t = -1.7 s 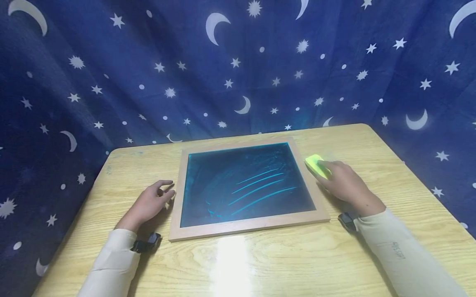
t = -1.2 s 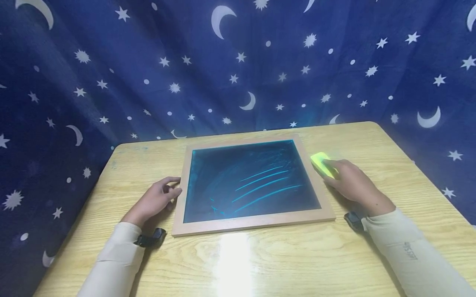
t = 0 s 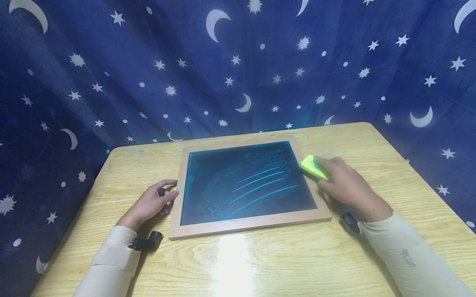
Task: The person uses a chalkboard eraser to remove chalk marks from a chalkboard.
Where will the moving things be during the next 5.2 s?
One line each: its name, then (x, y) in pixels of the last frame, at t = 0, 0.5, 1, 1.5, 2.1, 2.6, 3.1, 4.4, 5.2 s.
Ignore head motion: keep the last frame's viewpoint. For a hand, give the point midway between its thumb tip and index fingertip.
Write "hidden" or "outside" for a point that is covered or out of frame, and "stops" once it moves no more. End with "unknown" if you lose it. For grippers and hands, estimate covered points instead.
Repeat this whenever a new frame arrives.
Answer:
yellow chalkboard eraser: (315, 168) (313, 177) (313, 179) (311, 179) (306, 181) (297, 187) (285, 196) (270, 204) (291, 188)
right hand: (321, 169) (317, 180) (319, 184) (318, 185) (310, 186) (301, 190) (288, 200) (273, 210) (297, 195)

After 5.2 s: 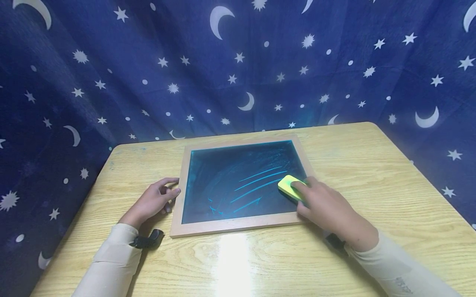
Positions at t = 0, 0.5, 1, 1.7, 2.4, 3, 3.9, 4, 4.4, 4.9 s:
yellow chalkboard eraser: (294, 188) (293, 188) (279, 192) (253, 204) (248, 207) (263, 200) (292, 187) (294, 186) (301, 181) (301, 176)
right hand: (300, 195) (298, 194) (283, 198) (254, 211) (251, 215) (267, 207) (299, 194) (301, 193) (307, 187) (305, 183)

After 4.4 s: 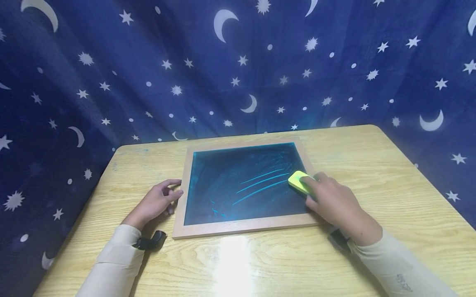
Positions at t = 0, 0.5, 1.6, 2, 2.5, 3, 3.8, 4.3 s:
yellow chalkboard eraser: (303, 183) (303, 179) (277, 194) (268, 203) (267, 204) (265, 204) (281, 187) (292, 183)
right hand: (309, 190) (308, 185) (280, 200) (271, 211) (271, 211) (271, 210) (286, 197) (296, 192)

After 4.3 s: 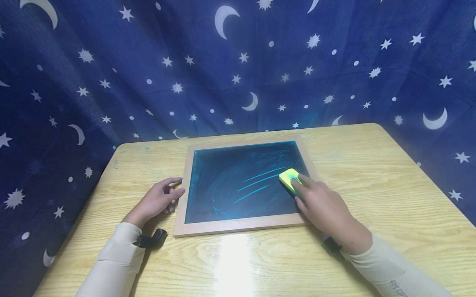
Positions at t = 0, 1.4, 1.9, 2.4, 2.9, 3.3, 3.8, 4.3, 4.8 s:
yellow chalkboard eraser: (293, 181) (262, 195) (247, 209) (239, 212) (253, 199) (270, 190) (284, 182) (296, 175) (299, 173)
right hand: (297, 191) (267, 208) (251, 221) (243, 222) (256, 210) (273, 200) (289, 192) (300, 183) (303, 180)

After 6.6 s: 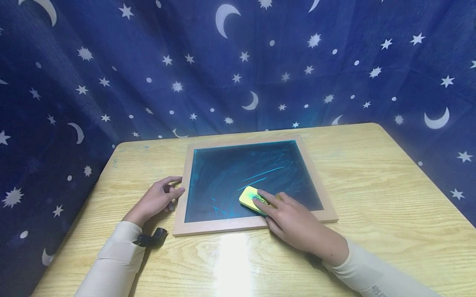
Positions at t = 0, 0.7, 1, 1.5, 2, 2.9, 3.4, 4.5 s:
yellow chalkboard eraser: (255, 200) (258, 191) (268, 184) (284, 178) (285, 178) (273, 181) (254, 188) (250, 191)
right hand: (261, 209) (266, 204) (273, 197) (288, 188) (289, 188) (276, 193) (259, 200) (256, 203)

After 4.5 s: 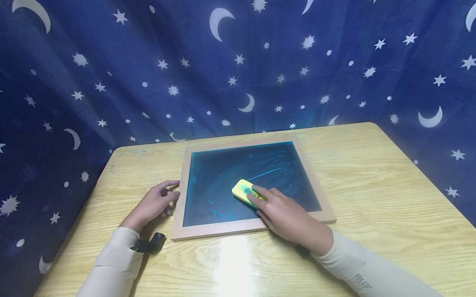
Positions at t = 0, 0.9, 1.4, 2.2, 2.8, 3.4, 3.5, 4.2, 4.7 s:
yellow chalkboard eraser: (248, 193) (273, 179) (286, 172) (287, 170) (272, 175) (257, 185) (255, 187) (244, 197) (251, 187)
right hand: (254, 204) (278, 189) (291, 180) (293, 178) (278, 185) (264, 196) (261, 199) (250, 210) (258, 198)

